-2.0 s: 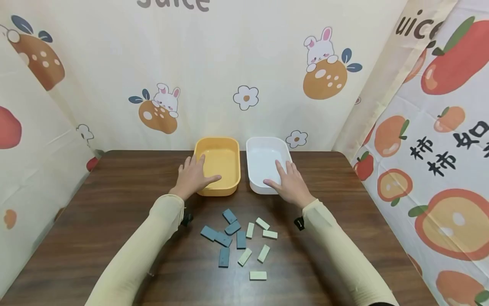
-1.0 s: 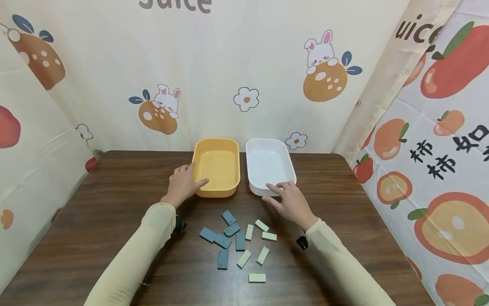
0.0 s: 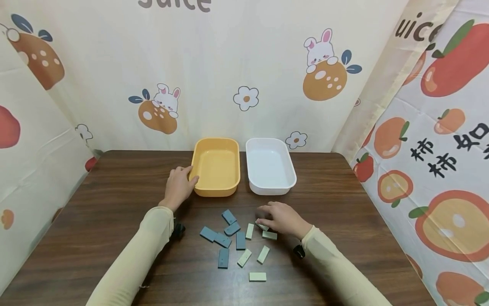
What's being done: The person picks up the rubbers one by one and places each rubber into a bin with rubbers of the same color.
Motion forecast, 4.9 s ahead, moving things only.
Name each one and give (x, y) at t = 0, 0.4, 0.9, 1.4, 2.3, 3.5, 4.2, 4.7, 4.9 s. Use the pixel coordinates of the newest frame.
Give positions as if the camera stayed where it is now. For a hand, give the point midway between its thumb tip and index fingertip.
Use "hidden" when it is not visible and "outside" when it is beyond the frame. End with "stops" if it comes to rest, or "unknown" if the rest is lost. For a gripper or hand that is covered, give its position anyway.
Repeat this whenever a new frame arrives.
pale green rubber: (262, 226) (262, 226) (260, 223) (260, 224) (263, 213) (271, 187) (267, 178) (264, 178) (263, 180)
right hand: (258, 218) (255, 226) (256, 228) (257, 228) (261, 217) (268, 191) (265, 180) (261, 180) (260, 182)

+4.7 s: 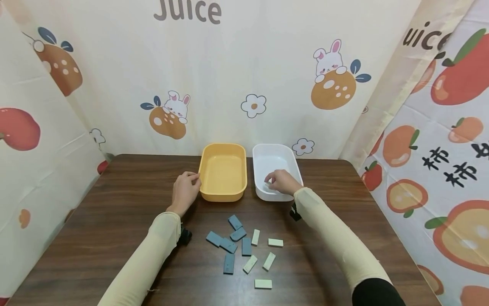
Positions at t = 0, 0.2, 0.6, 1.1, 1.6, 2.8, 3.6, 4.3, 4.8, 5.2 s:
right hand: (267, 186) (266, 188) (264, 188) (270, 182) (281, 173) (300, 175) (303, 183) (302, 186) stops

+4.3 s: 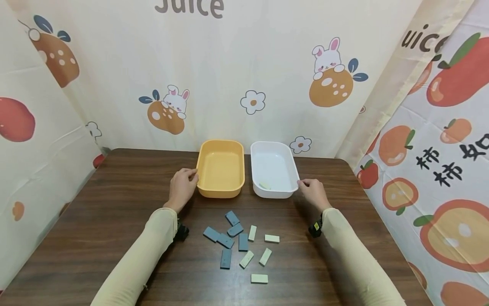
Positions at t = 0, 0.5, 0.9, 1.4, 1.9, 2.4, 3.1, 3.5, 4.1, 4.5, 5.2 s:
dark blue rubber: (231, 218) (231, 218) (231, 218) (231, 218) (231, 218) (231, 218) (234, 220) (233, 220) (230, 218) (230, 213) (226, 197)
left hand: (196, 173) (195, 172) (204, 172) (216, 181) (230, 195) (237, 212) (235, 222) (235, 224) (233, 221) (234, 215) (230, 198)

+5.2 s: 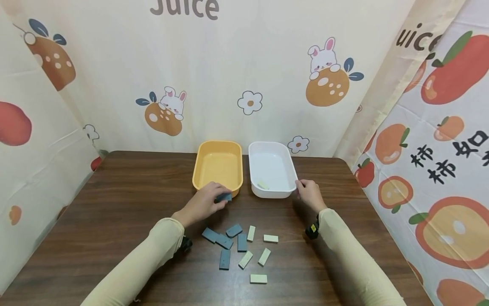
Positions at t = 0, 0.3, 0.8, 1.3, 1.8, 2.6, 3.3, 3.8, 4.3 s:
dark blue rubber: (224, 197) (221, 189) (216, 181) (216, 182) (215, 186) stops
left hand: (228, 198) (225, 190) (220, 182) (219, 184) (218, 187) (221, 181) (219, 181) (212, 177) (199, 172)

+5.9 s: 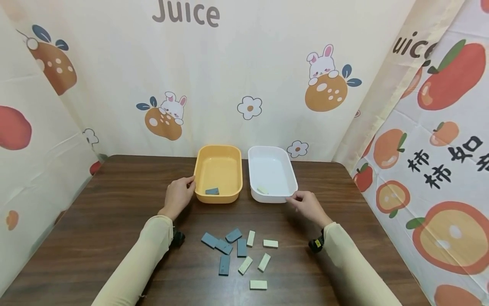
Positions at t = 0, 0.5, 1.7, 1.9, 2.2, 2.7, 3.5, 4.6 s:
pale green rubber: (270, 243) (270, 243) (270, 243) (269, 243) (268, 244) (270, 243) (272, 220) (270, 190)
right hand: (290, 204) (275, 227) (270, 248) (270, 249) (268, 249) (269, 247) (272, 224) (270, 194)

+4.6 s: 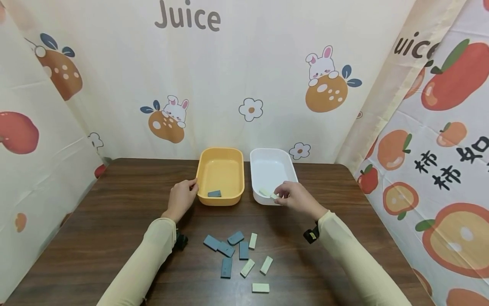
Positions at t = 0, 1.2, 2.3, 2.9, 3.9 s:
left hand: (196, 182) (198, 191) stops
right hand: (276, 200) (277, 194) (275, 196) (272, 188) (291, 181)

